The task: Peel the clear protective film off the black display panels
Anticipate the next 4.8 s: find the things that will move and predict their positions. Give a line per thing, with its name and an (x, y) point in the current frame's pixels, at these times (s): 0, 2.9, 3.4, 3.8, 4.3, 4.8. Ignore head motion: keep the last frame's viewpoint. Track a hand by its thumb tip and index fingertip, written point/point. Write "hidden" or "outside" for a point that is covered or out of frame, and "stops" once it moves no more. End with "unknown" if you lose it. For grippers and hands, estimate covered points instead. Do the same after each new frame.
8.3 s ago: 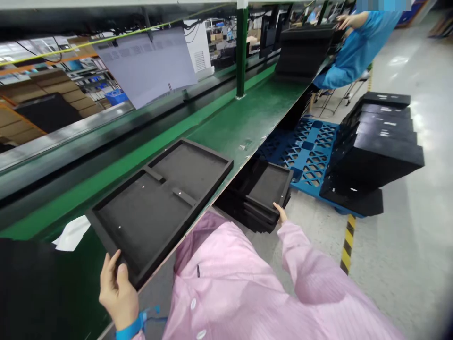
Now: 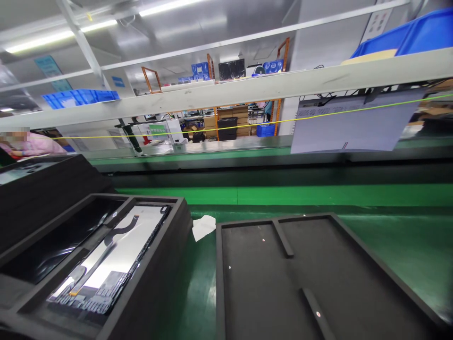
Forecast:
empty black foam tray: (304, 281) (304, 281) (304, 281) (299, 259) (246, 175) (232, 185)
white wiping cloth: (203, 227) (203, 227) (203, 227) (203, 227) (212, 214) (221, 222)

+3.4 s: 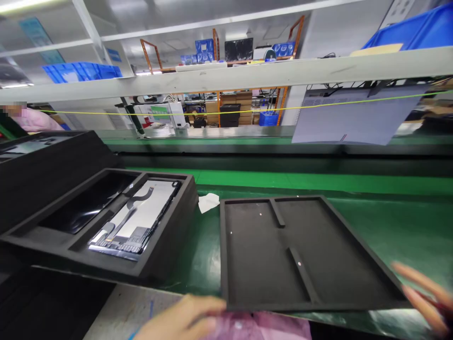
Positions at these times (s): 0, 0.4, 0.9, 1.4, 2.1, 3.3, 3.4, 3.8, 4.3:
empty black foam tray: (292, 247) (290, 231) (249, 159) (235, 168) stops
white wiping cloth: (209, 202) (209, 202) (217, 192) (225, 199) stops
left hand: (216, 296)/(221, 279) (215, 202)/(212, 197) (224, 201)/(220, 195) (227, 201)/(224, 204) stops

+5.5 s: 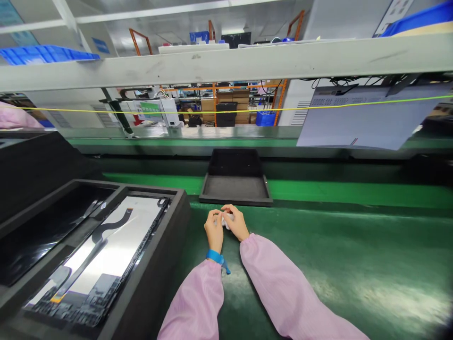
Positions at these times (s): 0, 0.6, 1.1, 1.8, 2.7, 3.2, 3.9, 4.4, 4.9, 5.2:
left hand: (221, 210)/(221, 213) (225, 212)/(225, 214) stops
right hand: (219, 211)/(220, 210) (225, 207)/(225, 211) (226, 205)/(227, 208) (228, 205)/(229, 208) (225, 207)/(226, 212) (223, 208)/(224, 214) stops

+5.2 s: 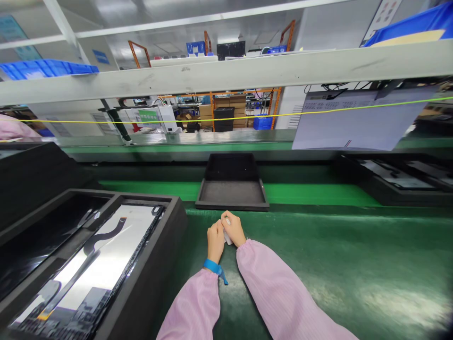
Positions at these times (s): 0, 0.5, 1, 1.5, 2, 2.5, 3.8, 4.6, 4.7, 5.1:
left hand: (224, 220)/(224, 223) (224, 220)/(225, 225) (224, 220)/(225, 226) (224, 220)/(225, 226) (223, 220)/(225, 225) (224, 220)/(225, 226) (224, 220)/(225, 225) (224, 220)/(224, 226) (224, 220)/(224, 226) (215, 219)/(214, 220)

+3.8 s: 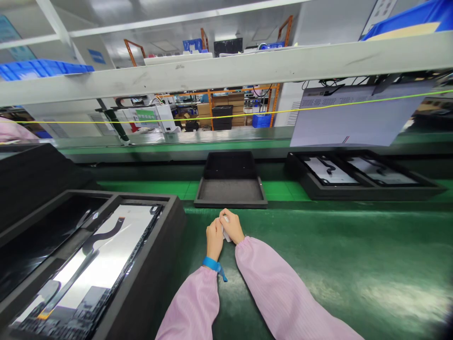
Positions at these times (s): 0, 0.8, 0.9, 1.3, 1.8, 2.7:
black foam tray with two display panels: (352, 174) (352, 174) (352, 174) (352, 174) (352, 174) (328, 166)
left hand: (223, 218)/(224, 223) (223, 218)/(223, 224) (223, 218)/(223, 224) (214, 217)/(212, 218) (235, 220)/(235, 215) (286, 188)/(270, 182)
right hand: (216, 214)/(218, 218) (223, 208)/(225, 210) (228, 207)/(231, 206) (245, 208)/(241, 201) (264, 204)/(270, 196) (392, 189)/(390, 191)

